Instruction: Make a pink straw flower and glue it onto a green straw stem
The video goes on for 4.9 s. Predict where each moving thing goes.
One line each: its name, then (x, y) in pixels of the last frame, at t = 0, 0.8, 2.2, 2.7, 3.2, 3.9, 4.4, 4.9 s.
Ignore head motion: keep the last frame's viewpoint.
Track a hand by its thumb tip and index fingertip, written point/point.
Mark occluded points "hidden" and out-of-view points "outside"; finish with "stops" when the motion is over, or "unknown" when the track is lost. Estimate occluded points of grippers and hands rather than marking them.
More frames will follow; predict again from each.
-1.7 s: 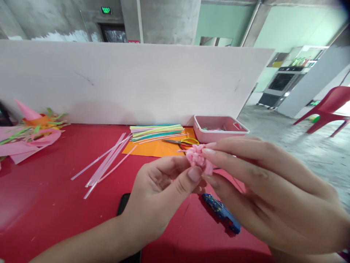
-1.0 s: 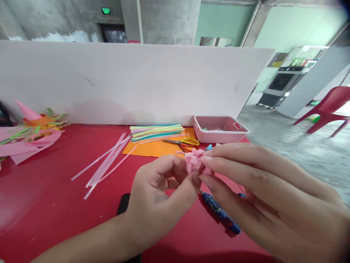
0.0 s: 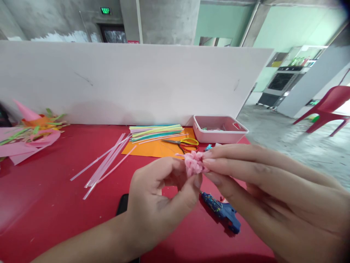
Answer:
pink straw flower: (195, 163) (192, 159) (195, 164) (204, 180) (196, 186) (197, 167) (201, 168) (193, 161)
left hand: (199, 175)/(196, 182) (195, 168)/(200, 180) (198, 174)/(199, 194) (198, 187)/(205, 206) (185, 187)/(202, 193) (189, 178)/(209, 200) (196, 180)/(207, 208) (195, 172)/(199, 196)
right hand: (216, 175)/(207, 169) (210, 186)/(201, 167) (212, 183)/(208, 173) (240, 220)/(222, 182) (225, 218)/(216, 204) (222, 180)/(214, 179) (224, 183)/(218, 179) (213, 170)/(204, 172)

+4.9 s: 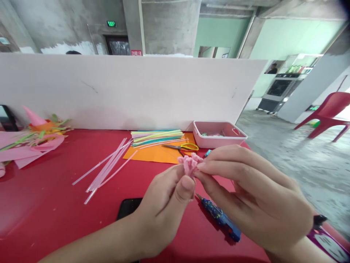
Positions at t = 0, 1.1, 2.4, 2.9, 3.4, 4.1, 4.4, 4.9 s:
pink straw flower: (190, 164) (190, 168) (193, 171) (201, 190) (205, 186) (191, 160) (194, 163) (196, 164)
left hand: (192, 173)/(196, 195) (187, 172)/(192, 209) (189, 173)/(192, 214) (209, 200)/(209, 220) (194, 185)/(191, 171) (189, 162)/(188, 170) (191, 165)/(191, 175) (196, 168)/(193, 175)

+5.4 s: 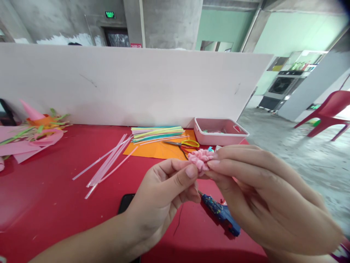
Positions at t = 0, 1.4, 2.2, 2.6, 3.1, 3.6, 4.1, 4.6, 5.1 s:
pink straw flower: (201, 159) (207, 185) (236, 147) (221, 143) (223, 157) (217, 153) (213, 154) (207, 154) (209, 155)
left hand: (200, 165)/(200, 171) (201, 180)/(195, 172) (236, 157)/(237, 170) (224, 155)/(244, 163) (226, 163)/(256, 175) (214, 163)/(237, 187) (216, 162)/(241, 190) (208, 163)/(227, 178) (208, 162)/(212, 195)
right hand: (217, 171)/(207, 168) (215, 222)/(218, 158) (263, 164)/(272, 150) (240, 159)/(241, 151) (237, 171)/(261, 168) (237, 174)/(243, 173) (225, 168)/(234, 160) (219, 169)/(228, 160) (220, 170)/(227, 164)

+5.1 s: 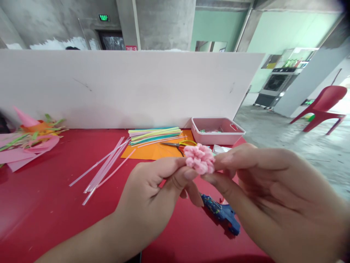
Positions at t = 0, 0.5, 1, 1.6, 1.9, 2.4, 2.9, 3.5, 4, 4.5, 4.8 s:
pink straw flower: (200, 159) (200, 161) (205, 167) (202, 170) (203, 187) (204, 156) (207, 161) (208, 165) (204, 162) (194, 170) (201, 173)
left hand: (198, 166)/(204, 199) (200, 169)/(200, 220) (209, 174)/(206, 228) (198, 173)/(210, 191) (203, 189)/(211, 197) (201, 171)/(209, 202) (202, 176)/(223, 194) (206, 181)/(220, 194) (204, 182)/(209, 199) (193, 178)/(203, 185) (190, 176)/(211, 159)
right hand: (211, 174)/(217, 167) (219, 179)/(216, 176) (225, 187)/(213, 173) (206, 228)/(221, 143) (203, 205)/(205, 154) (230, 168)/(214, 162) (233, 173)/(219, 167) (240, 171)/(221, 172) (231, 167)/(215, 168) (218, 193)/(224, 165) (205, 188)/(212, 160)

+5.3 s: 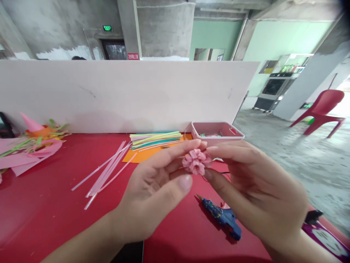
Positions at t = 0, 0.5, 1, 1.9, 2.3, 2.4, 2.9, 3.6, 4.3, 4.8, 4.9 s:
pink straw flower: (196, 162) (199, 163) (201, 167) (202, 171) (200, 170) (202, 170) (199, 168) (202, 170) (200, 167) (189, 157) (188, 155)
left hand: (193, 177)/(204, 145) (199, 173)/(205, 147) (198, 177)/(207, 151) (201, 179)/(212, 155) (200, 179)/(212, 155) (200, 178)/(211, 154) (199, 178)/(205, 150) (207, 182)/(208, 153) (199, 168)/(204, 150) (192, 166)/(193, 142) (190, 163)/(191, 141)
right hand: (208, 173)/(206, 153) (213, 165)/(207, 163) (212, 166)/(208, 166) (215, 166)/(208, 164) (213, 171)/(207, 164) (216, 169)/(209, 162) (216, 170)/(210, 156) (214, 166)/(207, 165) (217, 175)/(205, 182) (211, 157)/(205, 148) (206, 153)/(199, 155)

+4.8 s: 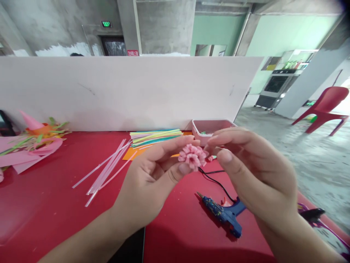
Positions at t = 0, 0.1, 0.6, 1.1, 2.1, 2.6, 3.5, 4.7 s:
pink straw flower: (192, 156) (191, 154) (200, 165) (202, 170) (194, 161) (197, 163) (199, 172) (198, 172)
left hand: (195, 166)/(197, 140) (193, 163)/(194, 139) (195, 174)/(207, 150) (197, 181)/(209, 145) (191, 167)/(205, 148) (193, 167)/(204, 148) (207, 190)/(212, 156) (206, 182)/(202, 153)
right hand: (216, 156)/(210, 147) (211, 152)/(203, 154) (216, 162)/(209, 155) (215, 176)/(213, 166) (211, 170)/(205, 173) (218, 174)/(217, 176) (210, 179)/(230, 166) (219, 176)/(222, 169)

